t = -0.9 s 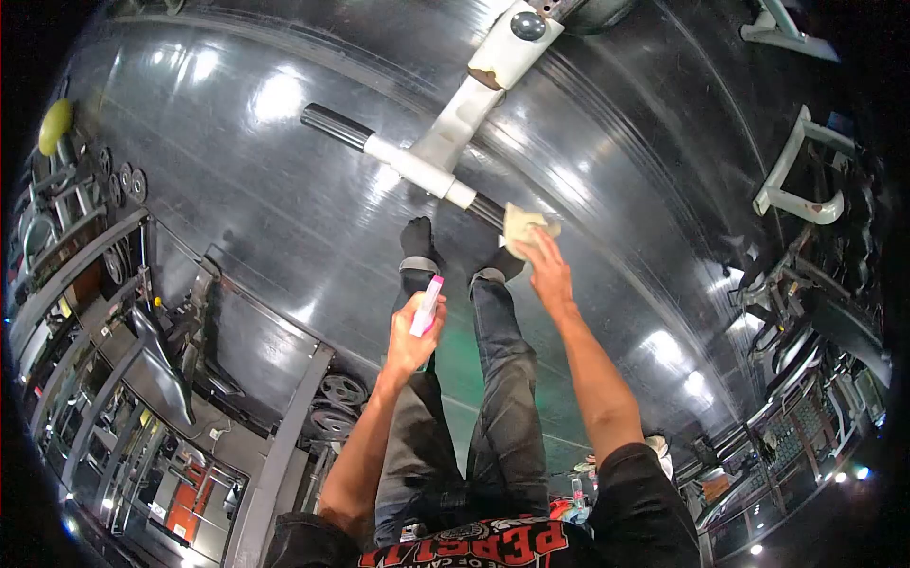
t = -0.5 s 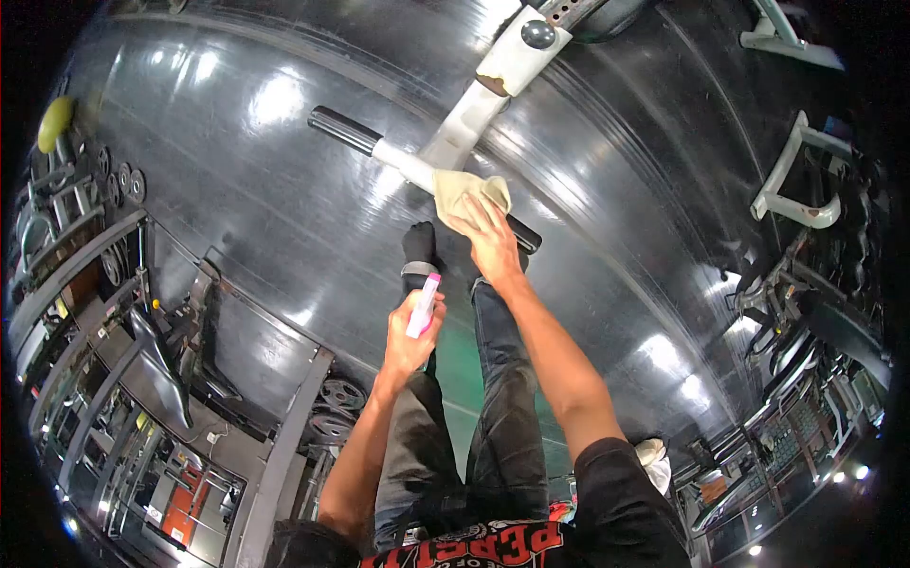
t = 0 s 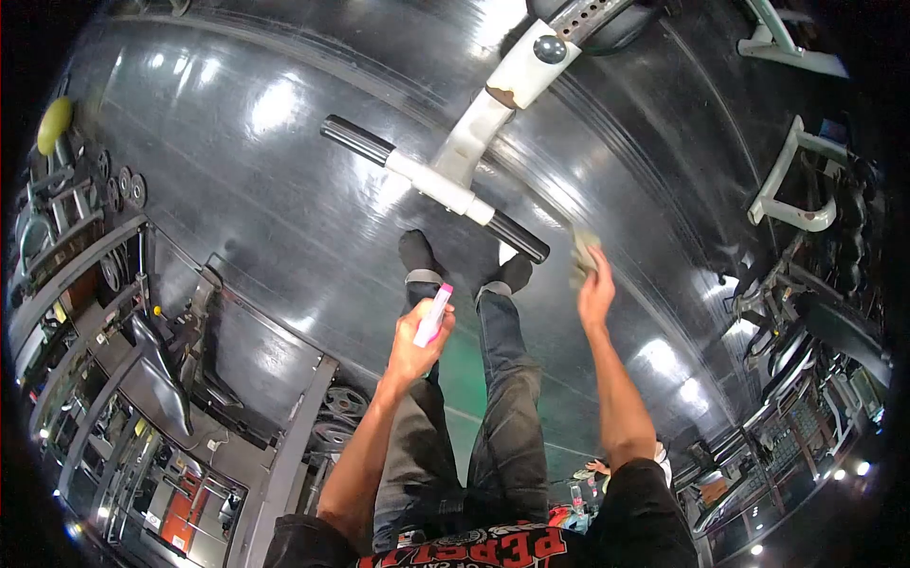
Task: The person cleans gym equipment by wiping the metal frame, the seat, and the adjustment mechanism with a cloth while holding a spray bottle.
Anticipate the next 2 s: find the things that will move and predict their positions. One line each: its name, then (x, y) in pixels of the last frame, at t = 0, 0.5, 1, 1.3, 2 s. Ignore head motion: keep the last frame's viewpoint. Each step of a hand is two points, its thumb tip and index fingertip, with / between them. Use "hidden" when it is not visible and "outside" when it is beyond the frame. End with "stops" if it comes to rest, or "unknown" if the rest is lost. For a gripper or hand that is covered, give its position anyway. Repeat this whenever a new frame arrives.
pale yellow cloth: (583, 256) (527, 228) (412, 172) (518, 203) (349, 140)
white and pink spray bottle: (432, 318) (412, 315) (389, 313) (381, 317) (346, 314)
left hand: (451, 318)/(448, 310) (434, 313)/(431, 305) (412, 312)/(408, 303) (403, 313)/(400, 305) (367, 306)/(364, 300)
right hand: (590, 272)/(586, 248) (544, 254)/(529, 243) (435, 208)/(419, 196) (532, 234)/(512, 216) (369, 170)/(352, 163)

